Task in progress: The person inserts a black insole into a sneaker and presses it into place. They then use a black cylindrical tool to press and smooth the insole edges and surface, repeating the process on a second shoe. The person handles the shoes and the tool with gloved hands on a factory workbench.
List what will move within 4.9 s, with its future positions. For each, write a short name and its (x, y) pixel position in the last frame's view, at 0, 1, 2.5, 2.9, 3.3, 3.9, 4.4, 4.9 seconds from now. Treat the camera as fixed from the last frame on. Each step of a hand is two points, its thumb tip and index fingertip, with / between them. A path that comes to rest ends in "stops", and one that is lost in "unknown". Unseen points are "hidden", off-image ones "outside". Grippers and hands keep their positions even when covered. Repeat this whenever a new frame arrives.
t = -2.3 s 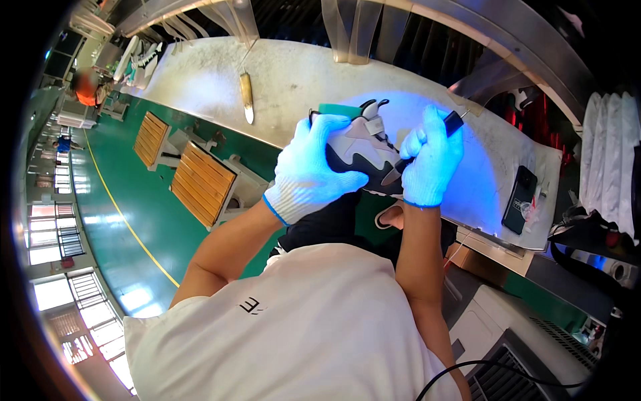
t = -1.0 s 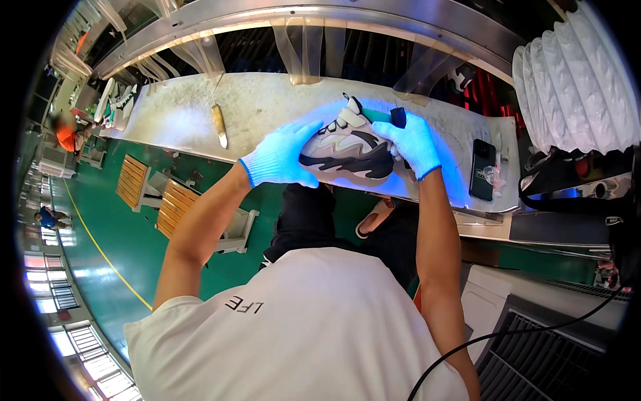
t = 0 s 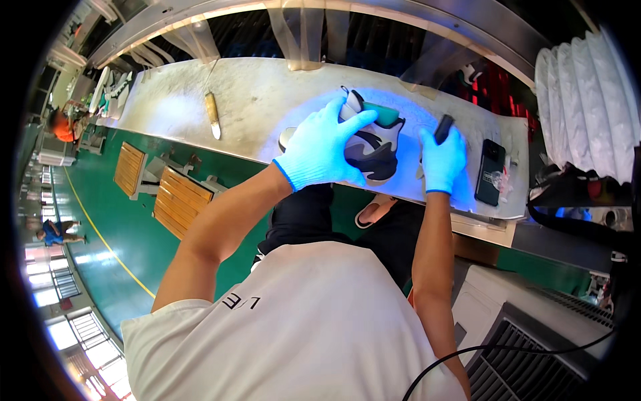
grey and black sneaker on green last: (359, 143) (356, 146) (355, 148) (353, 149) (353, 165) (347, 158) (339, 160) (332, 164)
black-handled knife tool: (437, 140) (451, 160) (462, 163) (416, 170) (400, 167) (402, 167) (399, 169) (396, 161)
left hand: (358, 181)/(371, 114) (348, 185)/(372, 126) (345, 187)/(365, 124) (356, 178)/(346, 99) (352, 188)/(350, 116) (358, 181)/(350, 113) (338, 179)/(335, 119) (340, 192)/(329, 164)
right hand: (428, 128)/(451, 123) (377, 179)/(378, 147) (443, 147)/(466, 133) (419, 141)/(412, 143) (399, 145)/(397, 145) (406, 151)/(400, 156) (399, 154)/(391, 151) (390, 139)/(378, 139)

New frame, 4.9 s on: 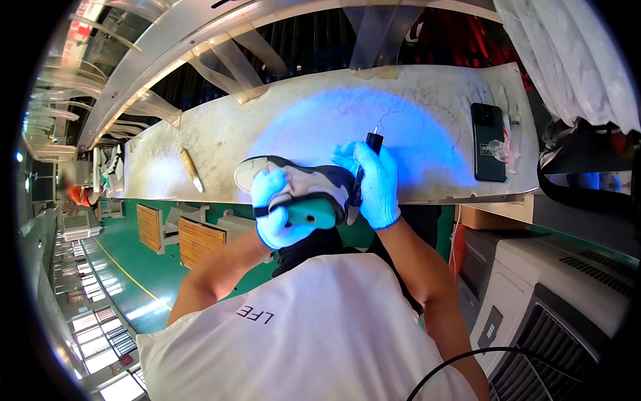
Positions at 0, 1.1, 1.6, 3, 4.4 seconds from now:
grey and black sneaker on green last: (303, 190) (298, 182) (320, 126) (294, 113) hidden
black-handled knife tool: (365, 172) (353, 108) (394, 165) hidden (409, 156)
left hand: (324, 213)/(296, 195) (325, 205)/(288, 168) (321, 159)/(317, 93) (286, 177)/(254, 146) (295, 172)/(281, 154)
right hand: (359, 143)/(349, 146) (323, 112)/(334, 114) (380, 155)/(388, 151) (383, 111)/(381, 94) outside

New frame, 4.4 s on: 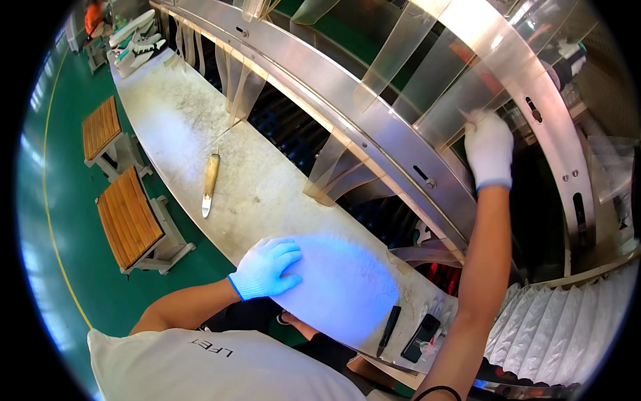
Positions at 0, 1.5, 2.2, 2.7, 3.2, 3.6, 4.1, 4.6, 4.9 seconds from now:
black-handled knife tool: (389, 330) (389, 321) (392, 320) (392, 321) (393, 319) (391, 314) (391, 315) (384, 307) (386, 309)
grey sneaker upper on green last: hidden hidden hidden hidden (437, 262) (363, 234) (317, 276) stops
left hand: (298, 277)/(298, 256) (349, 165)/(346, 157) (479, 278)/(482, 274) (424, 272)/(425, 267) (420, 252)/(425, 245) (335, 254)/(347, 233) (403, 310)/(432, 291) (522, 235)/(523, 230) (518, 235)/(520, 230)
right hand: (468, 126)/(475, 108) (375, 328)/(389, 322) (378, 323)/(390, 318) (377, 325)/(389, 321) (381, 321)/(392, 317) (381, 315)/(394, 309) (378, 315)/(392, 308) (369, 309)/(381, 302) (369, 310)/(382, 303)

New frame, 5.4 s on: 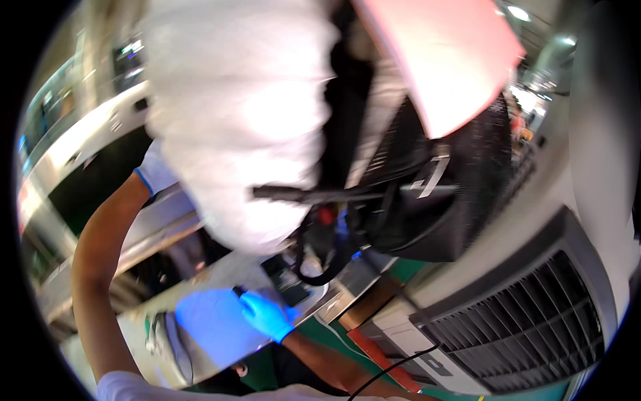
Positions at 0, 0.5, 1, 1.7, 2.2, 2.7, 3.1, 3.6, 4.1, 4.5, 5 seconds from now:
grey sneaker upper on green last: (168, 346) (168, 346) (179, 330) (197, 352) (199, 355) (193, 346) (197, 352) (199, 369) (198, 367) stops
black shoe sole with pink tread: hidden (219, 320) (227, 310) (232, 334) (231, 335) (224, 375) (228, 383) (226, 394) (222, 390) (222, 389) (217, 392)
left hand: (187, 162)/(189, 150) (238, 366)/(239, 352) (232, 362)/(207, 339) (218, 367)/(180, 350) (218, 382)/(213, 372) (210, 361)/(187, 338) (211, 370)/(205, 361) outside/(214, 396) (227, 394)/(213, 397) (226, 394)/(213, 397) outside/(204, 375)
right hand: (244, 309)/(245, 298) (254, 305)/(253, 293) (250, 350)/(244, 336) (261, 373)/(251, 359) (257, 363)/(249, 346) (229, 375)/(221, 355) (233, 373)/(222, 361) (232, 395)/(226, 379) (228, 390)/(224, 384) (226, 388)/(225, 385) (214, 396)/(217, 370)

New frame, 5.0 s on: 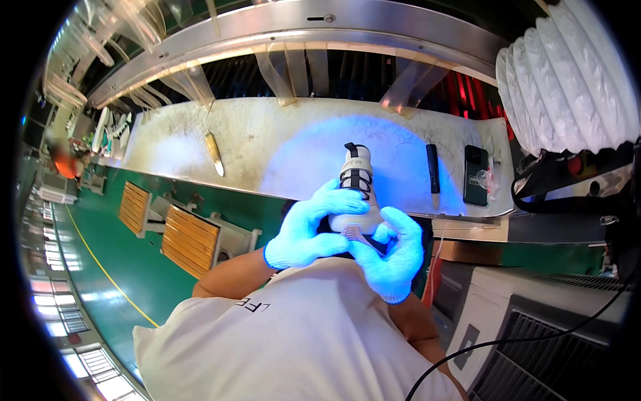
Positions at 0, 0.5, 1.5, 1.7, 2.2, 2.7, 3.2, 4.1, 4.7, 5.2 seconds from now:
grey sneaker upper on green last: (356, 190) (358, 189) (347, 180) (341, 179) (336, 180) (333, 168) (333, 164) (331, 160) (333, 176) (329, 171)
black shoe sole with pink tread: (356, 237) (352, 236) (330, 211) (328, 213) (327, 213) (322, 196) (323, 194) (312, 186) (315, 202) (313, 199)
left hand: (349, 248)/(356, 208) (340, 229)/(348, 213) (320, 217)/(325, 189) (320, 217)/(320, 186) (308, 210)/(308, 180) (312, 198)/(305, 167) (306, 195)/(304, 167) (320, 184)/(298, 168) (301, 210)/(320, 179) (298, 207)/(316, 179)
right hand: (345, 238)/(377, 213) (331, 238)/(360, 205) (309, 212)/(346, 178) (302, 214)/(341, 179) (312, 220)/(344, 190) (308, 210)/(339, 183) (316, 207)/(340, 190) (303, 197)/(331, 165) (311, 217)/(338, 183) (311, 214)/(339, 179)

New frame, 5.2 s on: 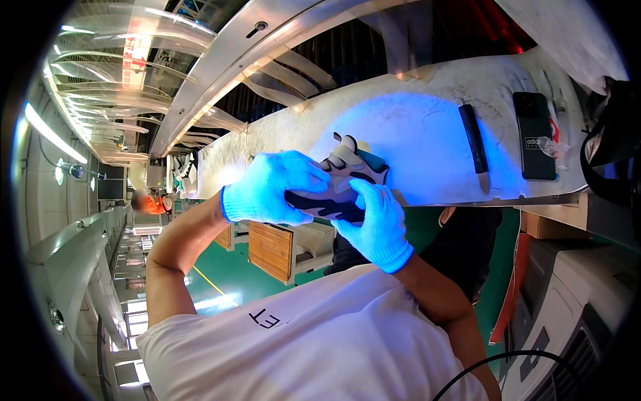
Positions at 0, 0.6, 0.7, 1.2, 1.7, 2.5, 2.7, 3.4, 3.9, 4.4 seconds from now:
grey sneaker upper on green last: (340, 173) (339, 176) (338, 175) (344, 176) (378, 170) (379, 190) (355, 211) (340, 209) (372, 228) (367, 225)
black shoe sole with pink tread: (327, 208) (339, 207) (340, 208) (327, 211) (368, 202) (392, 222) (350, 245) (331, 270) (376, 285) (378, 284)
left hand: (309, 220)/(322, 187) (329, 214)/(321, 182) (329, 214)/(320, 181) (349, 203)/(324, 179) (315, 233)/(331, 177) (393, 247)/(386, 222) (374, 262)/(363, 236) (336, 273)/(328, 260) (382, 290)/(369, 266) (387, 299)/(381, 265)
right hand: (337, 220)/(352, 180) (333, 213)/(350, 171) (334, 213)/(350, 170) (332, 216)/(345, 169) (372, 235)/(401, 180) (357, 238)/(402, 156) (328, 259)/(329, 218) (327, 291)/(323, 232) (376, 300)/(374, 286) (372, 291)/(366, 275)

